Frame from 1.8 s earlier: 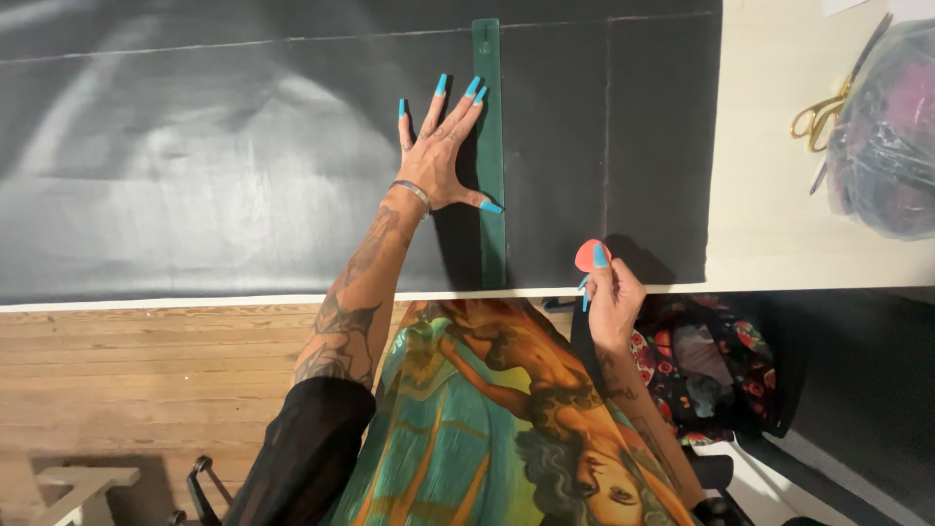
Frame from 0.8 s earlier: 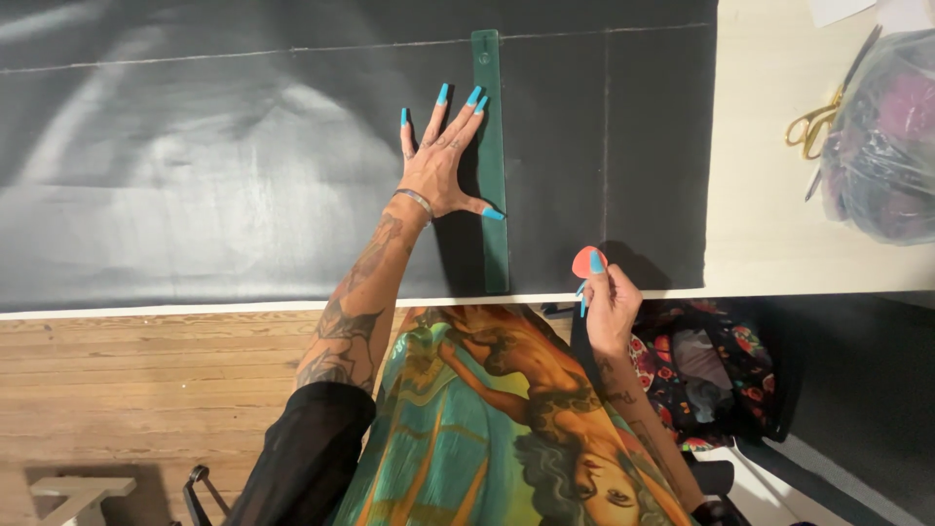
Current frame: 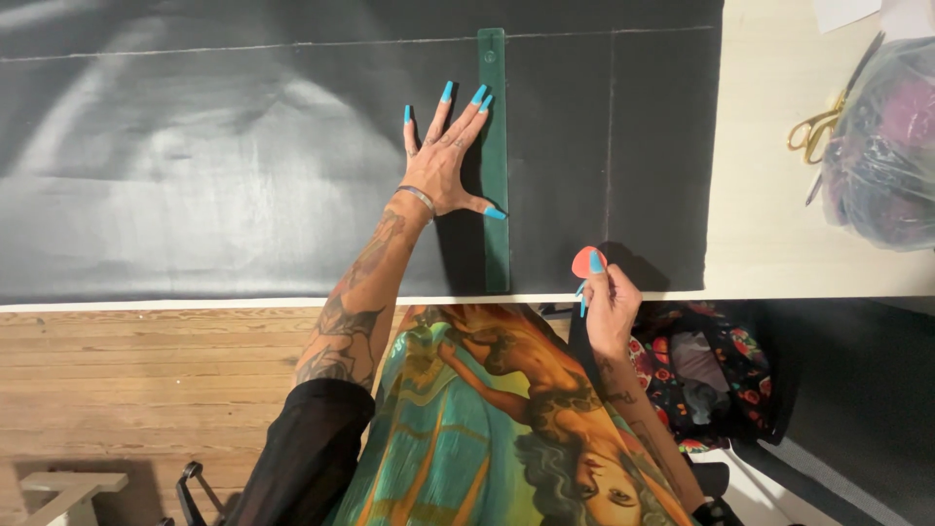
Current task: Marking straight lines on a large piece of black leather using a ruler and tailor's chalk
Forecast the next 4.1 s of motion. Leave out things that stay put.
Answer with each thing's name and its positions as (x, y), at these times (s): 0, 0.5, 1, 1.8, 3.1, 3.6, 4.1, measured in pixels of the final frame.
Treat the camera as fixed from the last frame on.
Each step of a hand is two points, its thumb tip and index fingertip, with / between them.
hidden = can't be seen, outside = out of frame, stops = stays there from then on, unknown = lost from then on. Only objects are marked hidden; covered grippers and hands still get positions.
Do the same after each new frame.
pink tailor's chalk: (589, 263) (585, 261) (541, 258) (520, 254) (506, 74) (512, 36) (506, 121)
right hand: (596, 262)/(596, 300) (594, 260)/(591, 300) (548, 265)/(564, 289) (522, 256)/(539, 277) (509, 68)/(512, 98) (523, 23)/(534, 55) (505, 113)/(504, 139)

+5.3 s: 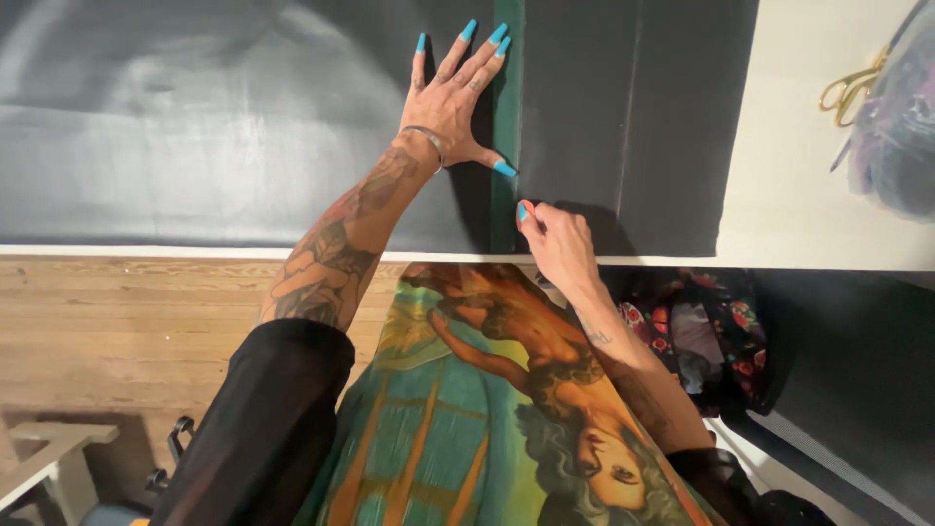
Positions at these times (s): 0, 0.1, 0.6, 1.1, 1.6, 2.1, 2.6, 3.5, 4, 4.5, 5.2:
green transparent ruler: (507, 113) (508, 115) (506, 124) (511, 124) (350, 120) (561, 127) (425, 78) outside outside outside outside
pink tailor's chalk: (524, 213) (525, 214) (525, 217) (549, 249) (742, 260) (724, 202) (616, 166) (574, 11) (563, 8) outside outside
left hand: (509, 178)/(502, 49) (507, 182)/(502, 55) (510, 191)/(503, 66) (510, 191)/(506, 62) (360, 181)/(336, 59) (568, 175)/(549, 70) (418, 111)/(384, 47) (471, 59)/outside (464, 44)/outside (466, 43)/outside (462, 22)/outside
right hand: (526, 208)/(542, 239) (525, 210)/(543, 239) (526, 211)/(538, 240) (557, 253)/(552, 270) (761, 263)/(724, 288) (751, 202)/(709, 234) (623, 172)/(606, 198) (578, 18)/(581, 28) (567, 14)/outside outside outside

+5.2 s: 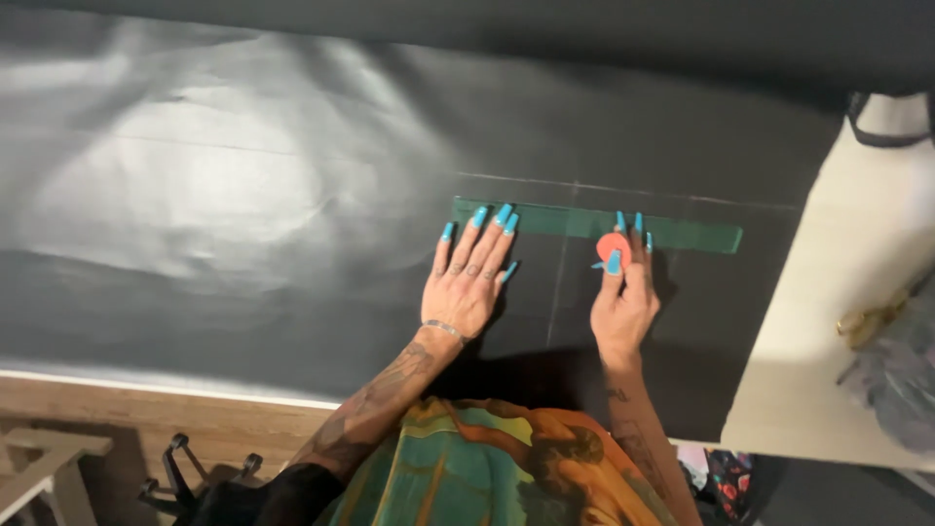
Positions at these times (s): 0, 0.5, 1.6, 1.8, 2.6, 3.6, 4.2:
green transparent ruler: (595, 225) (590, 226) (583, 227) (585, 225) (570, 233) (547, 242) (550, 242)
pink tailor's chalk: (614, 250) (614, 249) (614, 249) (616, 248) (548, 205) (456, 199) (451, 207)
right hand: (614, 256)/(617, 253) (616, 258)/(611, 258) (614, 259)/(609, 266) (619, 258)/(614, 266) (551, 220)/(549, 234) (458, 203)/(472, 221) (447, 207)/(460, 224)

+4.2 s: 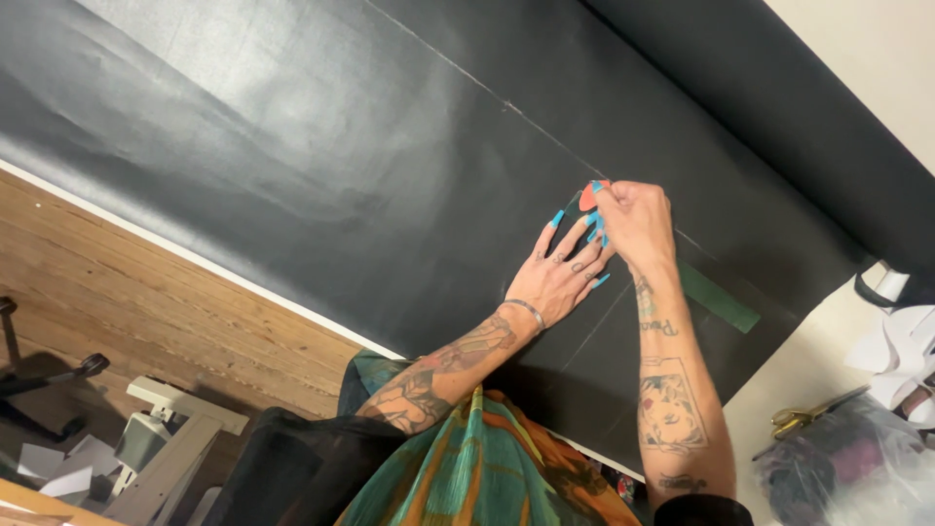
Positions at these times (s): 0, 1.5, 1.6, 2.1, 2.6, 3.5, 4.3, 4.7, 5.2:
green transparent ruler: (660, 264) (619, 365) (618, 362) (618, 366) (619, 365) (610, 365) (585, 360) (579, 362) (579, 368)
pink tailor's chalk: (593, 196) (662, 386) (653, 383) (649, 387) (650, 387) (653, 387) (534, 294) stops
left hand: (603, 277)/(614, 247) (559, 374)/(579, 345) (559, 373)/(576, 342) (559, 373)/(582, 348) (557, 371)/(579, 345) (549, 368)/(568, 341) (540, 369)/(553, 339) stops
right hand: (592, 195)/(590, 215) (673, 398)/(646, 398) (661, 396)/(639, 389) (654, 398)/(631, 398) (655, 397)/(632, 400) (659, 394)/(639, 405) (542, 296)/(545, 310) stops

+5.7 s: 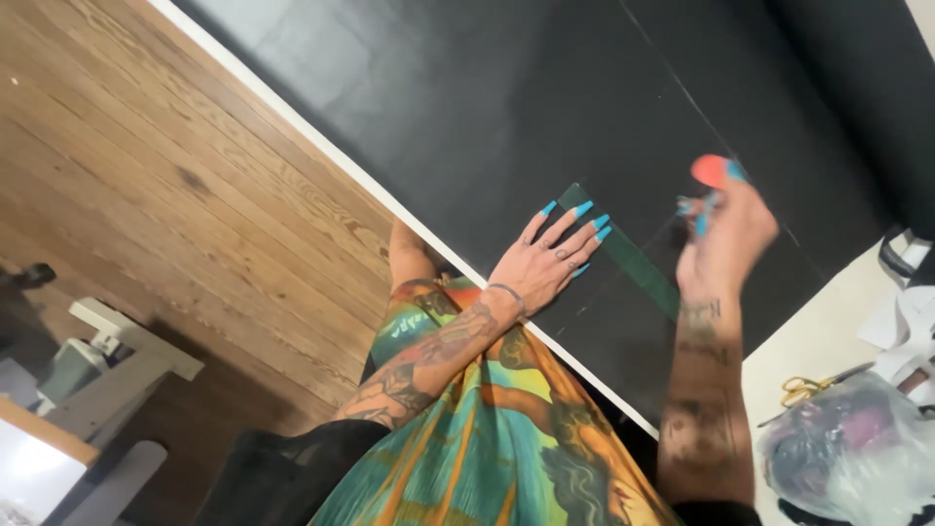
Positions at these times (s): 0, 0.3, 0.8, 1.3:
green transparent ruler: (634, 263) (645, 270) (594, 328) (596, 331)
pink tailor's chalk: (713, 171) (706, 268) (615, 340) (616, 343)
left hand: (578, 269)/(602, 235) (589, 270)/(610, 241) (546, 338)/(564, 301) (544, 335)/(563, 305)
right hand: (727, 170)/(714, 194) (705, 280)/(692, 288) (623, 347)/(606, 358) (620, 346)/(603, 353)

